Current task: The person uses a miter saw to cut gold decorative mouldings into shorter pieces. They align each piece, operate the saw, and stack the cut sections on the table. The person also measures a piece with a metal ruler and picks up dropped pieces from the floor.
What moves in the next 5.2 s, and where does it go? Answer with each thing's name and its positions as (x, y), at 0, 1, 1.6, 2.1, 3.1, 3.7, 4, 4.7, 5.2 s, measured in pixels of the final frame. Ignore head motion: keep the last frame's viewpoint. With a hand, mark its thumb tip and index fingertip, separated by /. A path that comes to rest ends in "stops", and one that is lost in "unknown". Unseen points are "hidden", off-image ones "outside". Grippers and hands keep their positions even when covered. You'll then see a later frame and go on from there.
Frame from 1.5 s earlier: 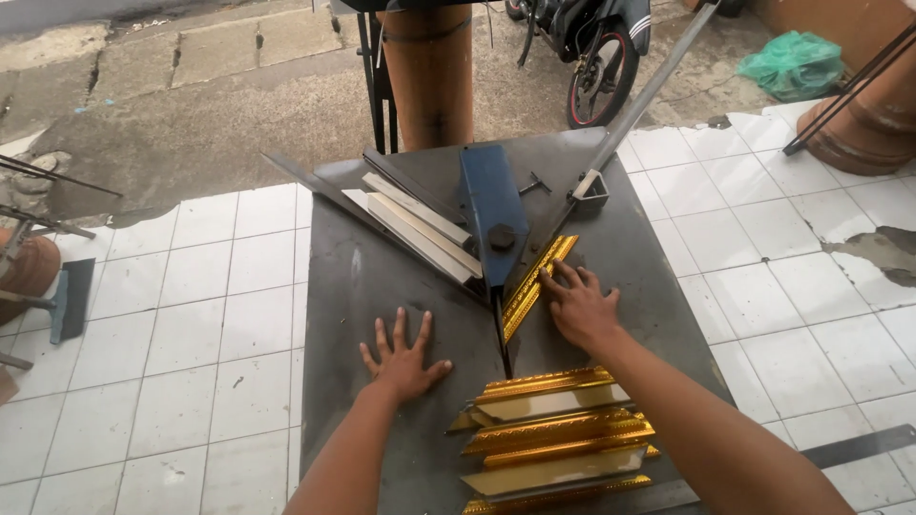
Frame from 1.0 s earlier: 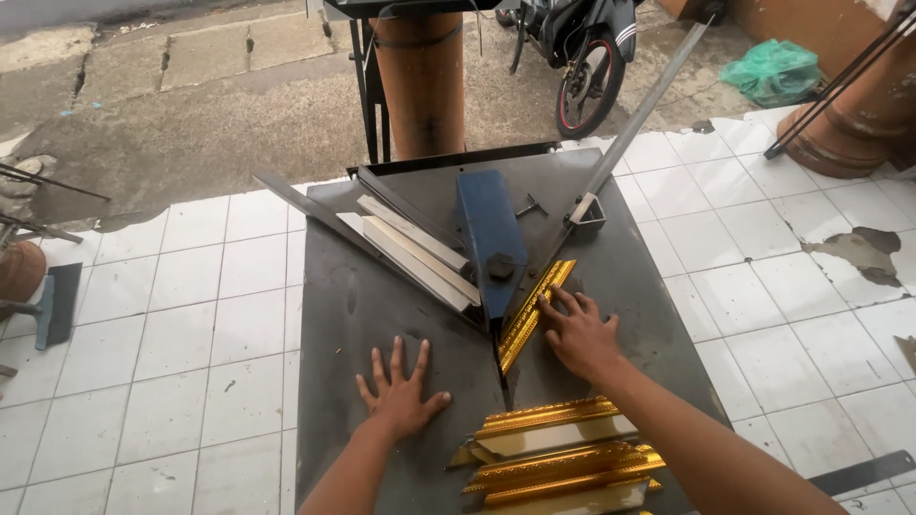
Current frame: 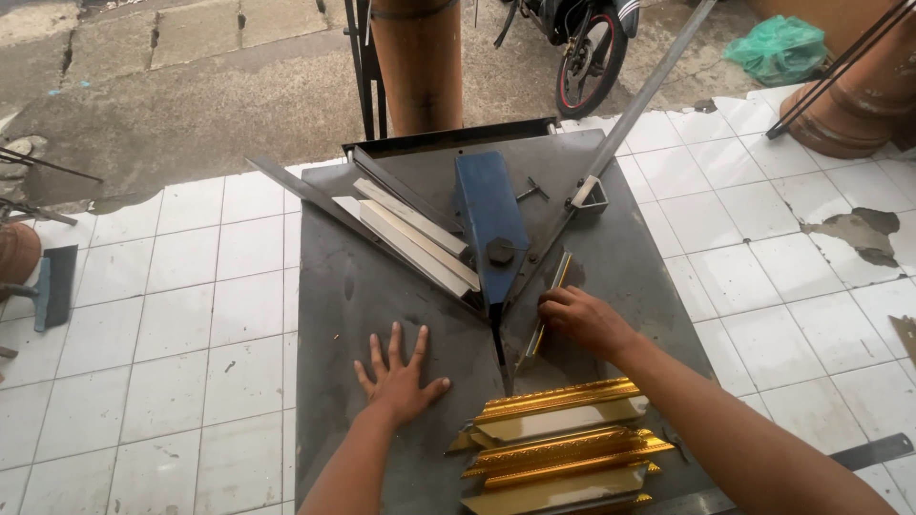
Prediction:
gold moulding piece: (548, 308) (532, 301) (532, 298) (523, 253) (542, 305) (537, 294) (539, 291) (534, 299) (534, 299)
left hand: (448, 381)/(423, 328) (448, 380)/(423, 328) (447, 379)/(422, 327) (441, 327)/(419, 281) (448, 379)/(423, 326) stops
right hand: (550, 324)/(541, 314) (535, 323)/(534, 287) (547, 321)/(535, 286) (544, 271)/(523, 247) (539, 323)/(530, 312) (545, 310)/(538, 284) (538, 320)/(534, 283) (535, 332)/(527, 294) (537, 331)/(526, 296)

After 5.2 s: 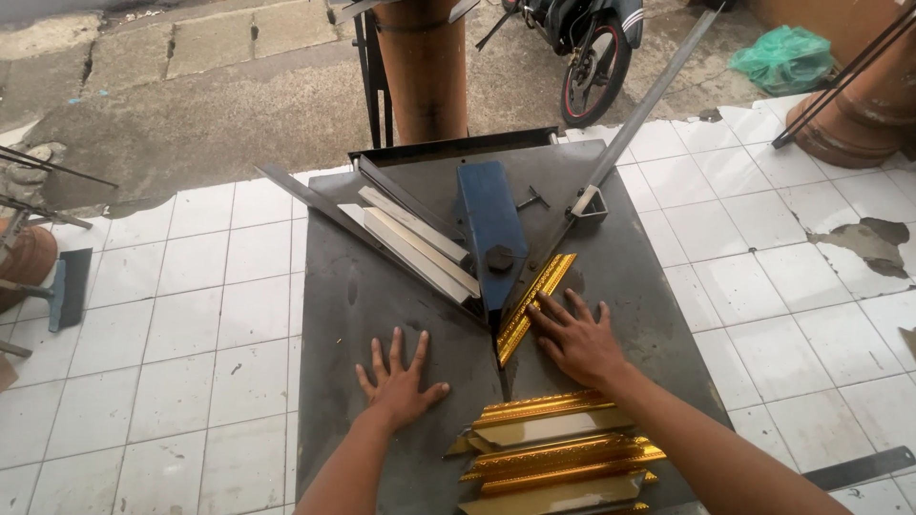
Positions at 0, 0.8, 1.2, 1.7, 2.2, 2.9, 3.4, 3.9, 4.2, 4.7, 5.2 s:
gold moulding piece: (532, 308) (525, 260) (529, 290) (541, 303) (532, 311) (525, 310) stops
metal sliding stop block: (587, 205) (587, 205) (587, 205) (587, 205) (587, 205) (579, 209) (577, 209) (578, 208) (580, 208) (569, 229) (563, 239)
left hand: (447, 386)/(424, 334) (443, 331)/(422, 286) (446, 366)/(411, 315) (568, 335)/(567, 320) (583, 290)/(543, 281) (561, 303)/(544, 286) stops
right hand: (536, 339)/(525, 304) (545, 276)/(519, 264) (556, 307)/(524, 291) (548, 341)/(532, 315) (551, 337)/(543, 298) (550, 210)/(556, 206) (560, 193)/(564, 186) (557, 201)/(564, 187) (562, 192)/(559, 188) (555, 198)/(551, 190) (543, 214)/(542, 209)

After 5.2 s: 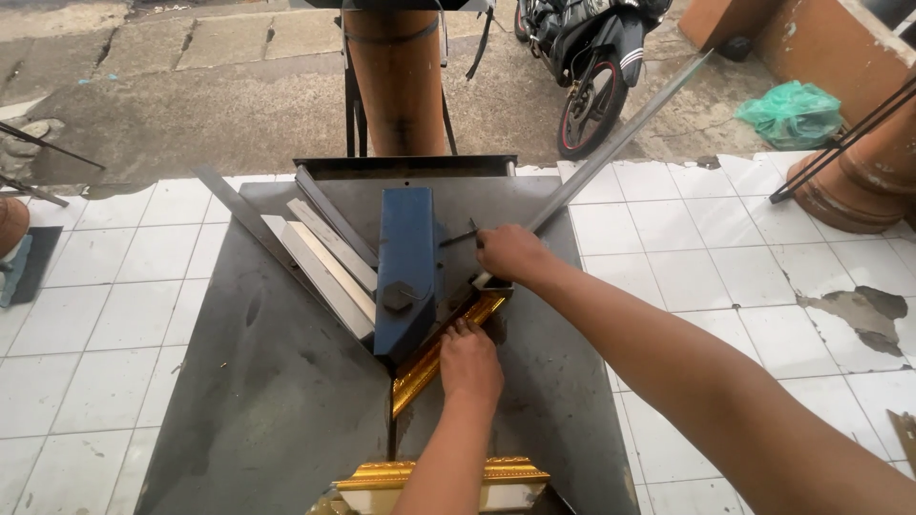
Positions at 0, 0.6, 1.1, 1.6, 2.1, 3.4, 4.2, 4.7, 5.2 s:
gold moulding piece: (444, 351) (441, 350) (443, 348) (445, 349) (446, 348) (444, 364) (458, 349) (455, 321) (454, 321)
left hand: (478, 355)/(469, 327) (477, 356)/(468, 336) (480, 360)/(468, 333) (482, 361)/(471, 327) (479, 362)/(470, 327) (317, 450)/(286, 395) (313, 450)/(284, 394) (318, 412)/(291, 360) (315, 412)/(287, 358)
right hand: (479, 251)/(482, 246) (462, 281)/(496, 286) (477, 279)/(490, 268) (487, 246)/(502, 251) (478, 259)/(495, 258) (411, 403)/(430, 361) (426, 389)/(446, 354) (460, 363)/(427, 330) (453, 367)/(429, 328)

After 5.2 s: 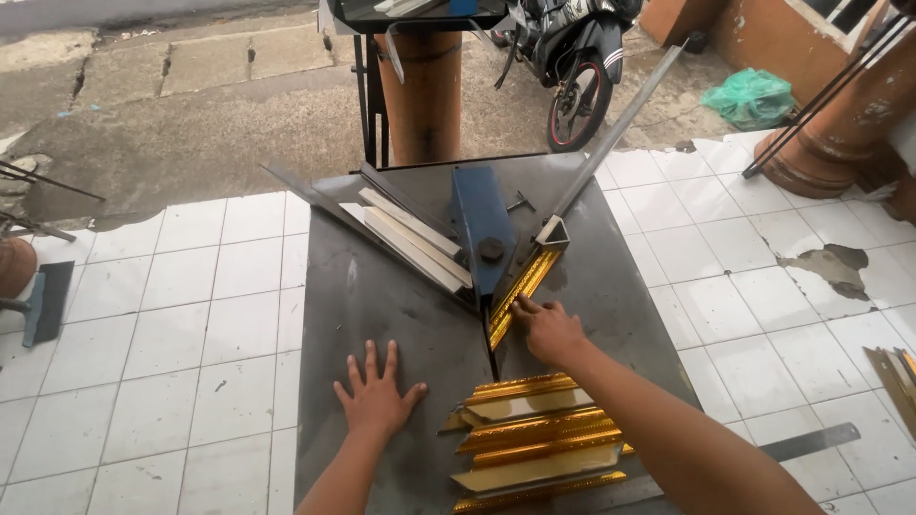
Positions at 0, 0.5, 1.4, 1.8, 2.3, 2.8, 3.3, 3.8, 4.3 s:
gold moulding piece: (521, 298) (572, 356) (376, 474) (373, 460) stops
gold moulding piece: (535, 386) (535, 386) (549, 420) (537, 390) (450, 380) (448, 359) (447, 337) stops
left hand: (426, 384)/(389, 342) (427, 417)/(401, 392) (368, 449)/(356, 447) (446, 428)/(453, 438) (429, 355)/(439, 369) (472, 394)/(456, 355) (475, 392)/(453, 338) (470, 393)/(451, 338) (468, 388)/(452, 336)
right hand: (541, 331)/(510, 303) (554, 374)/(540, 336) (544, 423)/(540, 403) (538, 393)/(535, 385) (528, 409)/(519, 404) (550, 367)/(543, 358) (568, 366)/(582, 327) (566, 379)/(582, 328) (566, 377)/(581, 328)

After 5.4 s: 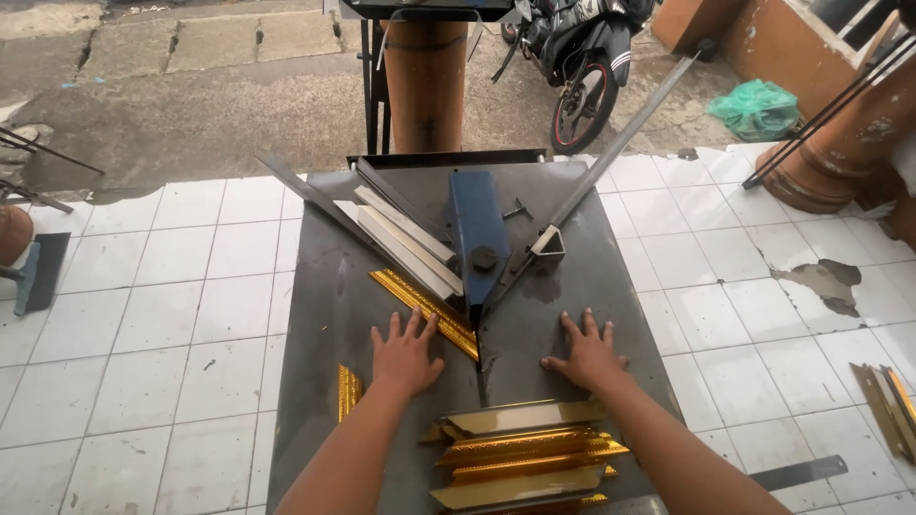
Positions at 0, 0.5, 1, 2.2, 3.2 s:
gold moulding piece: (425, 312) (415, 353) (441, 369) (479, 356) (510, 319)
left hand: (438, 363)/(434, 318) (415, 371)/(420, 339) (447, 372)/(446, 360) (407, 381)/(403, 353) (400, 381)/(399, 351)
right hand: (544, 362)/(564, 316) (518, 362)/(478, 349) (498, 366)/(501, 342) (515, 335)/(516, 299) (505, 352)/(507, 308)

